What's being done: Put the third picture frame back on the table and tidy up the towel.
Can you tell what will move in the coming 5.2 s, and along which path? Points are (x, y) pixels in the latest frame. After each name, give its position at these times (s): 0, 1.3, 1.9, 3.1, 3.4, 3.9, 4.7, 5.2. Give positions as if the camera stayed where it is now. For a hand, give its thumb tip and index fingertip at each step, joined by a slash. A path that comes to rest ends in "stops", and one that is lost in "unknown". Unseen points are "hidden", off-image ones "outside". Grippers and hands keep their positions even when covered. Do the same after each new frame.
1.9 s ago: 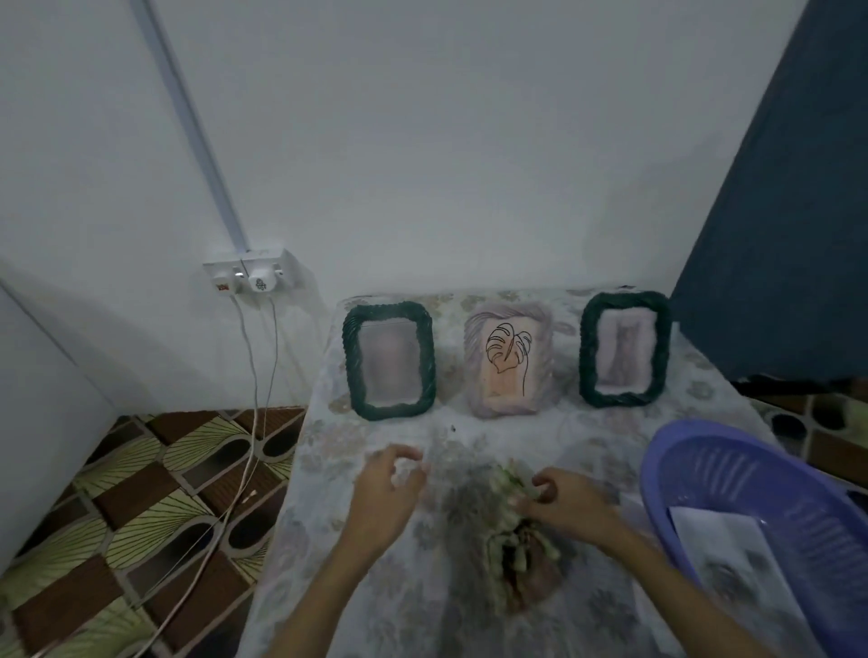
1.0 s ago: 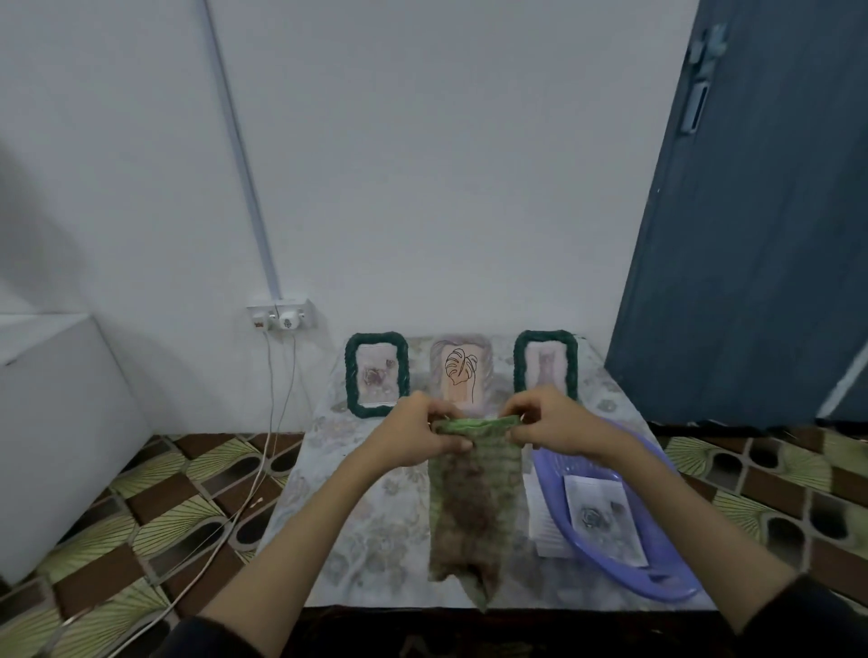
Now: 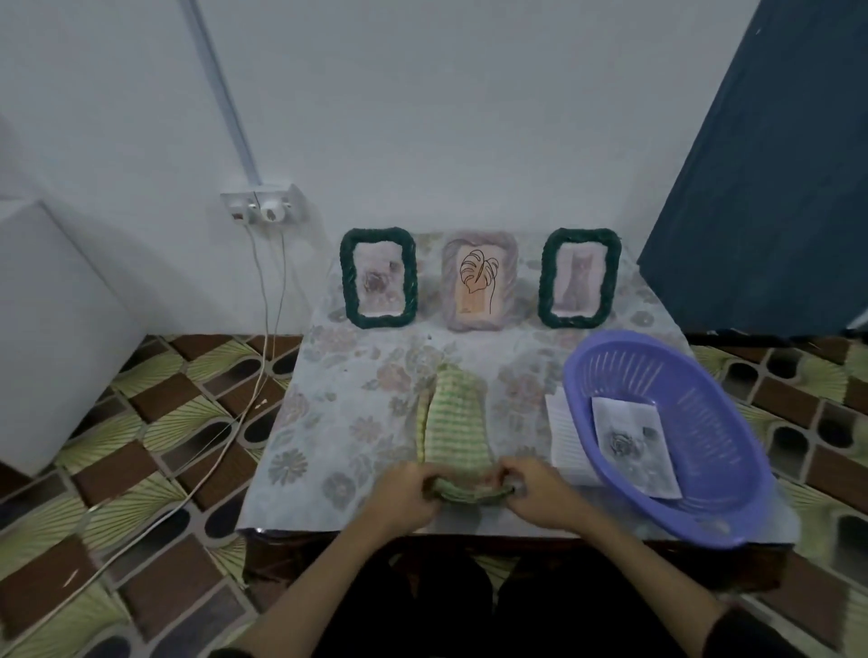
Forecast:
green striped towel: (456, 434) (445, 442) (462, 454) (480, 442) (479, 438) (373, 401) (344, 453) (333, 455)
left hand: (442, 499)/(456, 477) (409, 480)/(408, 437) (439, 550)/(428, 513) (473, 450)/(472, 423) (465, 437)/(436, 407) (352, 403)/(350, 404) (313, 460)/(294, 429) (492, 445)/(484, 429)
right hand: (510, 499)/(496, 492) (431, 476)/(441, 468) (470, 511)/(461, 502) (492, 443)/(491, 434) (491, 448)/(510, 442) (385, 391)/(387, 380) (366, 439)/(378, 437) (569, 458)/(593, 429)

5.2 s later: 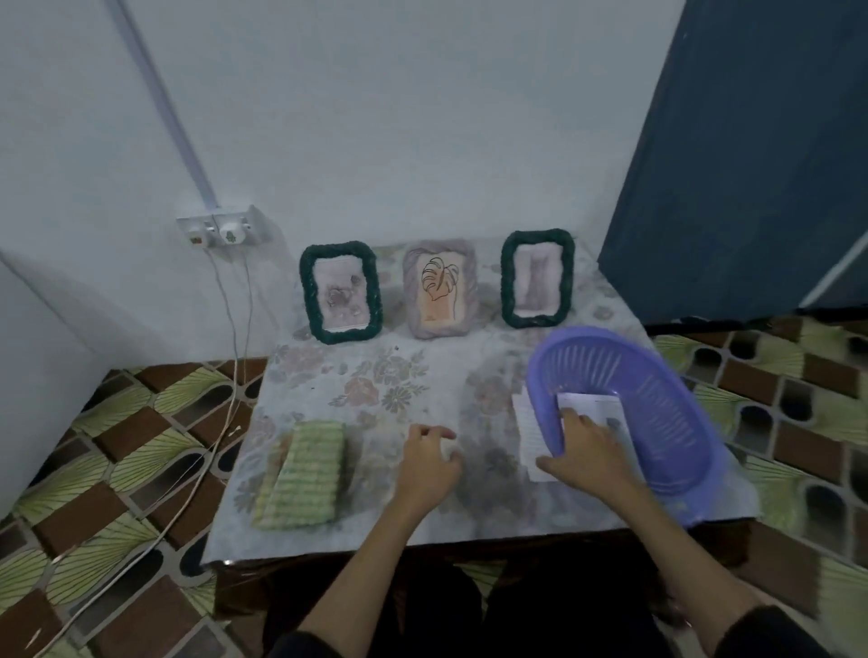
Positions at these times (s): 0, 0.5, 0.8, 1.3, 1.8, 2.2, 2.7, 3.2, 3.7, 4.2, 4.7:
purple plastic basket: (627, 418) (677, 397) (684, 397) (676, 404) (711, 399) (659, 411) (646, 421) stops
rose print paper: (602, 421) (602, 421) (602, 421) (602, 421) (602, 421) (602, 421) (639, 413) (609, 431) (597, 371) (468, 430) (470, 435)
white paper sheets: (530, 434) (562, 425) (565, 428) (552, 406) (568, 412) (506, 357) (620, 375) (592, 398) (563, 334) hidden hidden
left hand: (459, 448)/(452, 433) (567, 451)/(520, 429) (575, 451)/(547, 435) (566, 438)/(534, 426) (573, 440)/(549, 433) (503, 385)/(495, 385) (683, 454)/(639, 417) (614, 408)/(594, 400) (583, 361)/(576, 345) (451, 428)/(450, 402) (448, 436)/(461, 419)
right hand: (535, 454)/(557, 423) (644, 403)/(647, 411) (638, 405)/(641, 419) (619, 427)/(650, 441) (667, 413)/(704, 426) (572, 432)/(592, 448) (654, 411)/(646, 395) (624, 417)/(634, 416) (612, 366)/(605, 345) (492, 426)/(491, 401) (490, 444)/(488, 415)

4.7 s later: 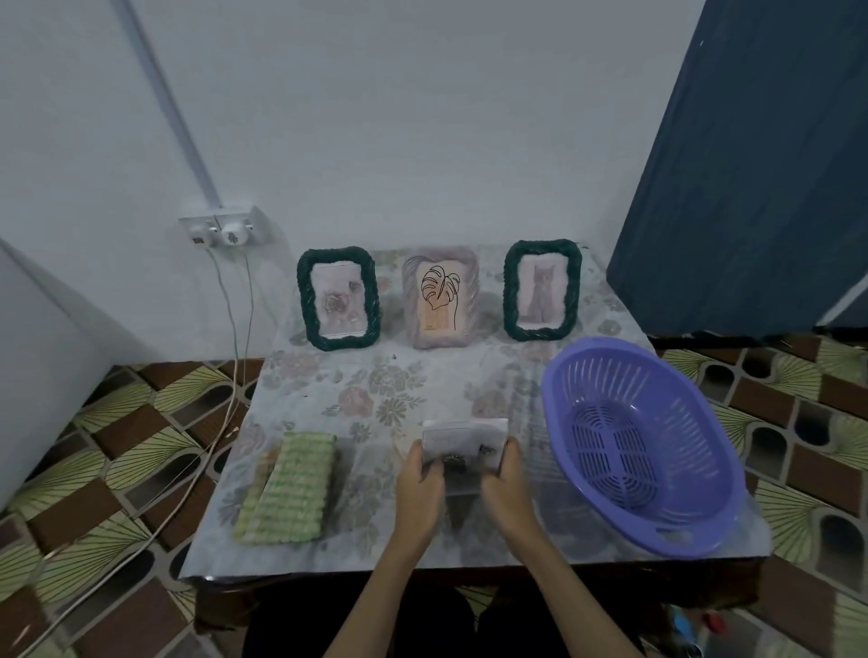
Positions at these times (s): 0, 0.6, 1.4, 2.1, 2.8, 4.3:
purple plastic basket: (642, 445) (642, 445) (646, 450) (640, 452) (605, 387) (605, 387)
rose print paper: (464, 453) (511, 405) (623, 451) (618, 463) (604, 430) (604, 430)
green frame with cat picture: (542, 289) (542, 289) (542, 289) (542, 289) (542, 288) (525, 289)
left hand: (439, 456)/(453, 439) (468, 410)/(490, 410) (570, 445)/(579, 447) (547, 428)/(540, 409) (517, 329)/(503, 310) (410, 334)/(388, 314)
right hand: (483, 466)/(482, 435) (555, 411)/(542, 410) (656, 449)/(660, 453) (653, 427)/(656, 435) (572, 314)/(590, 293) (464, 329)/(474, 306)

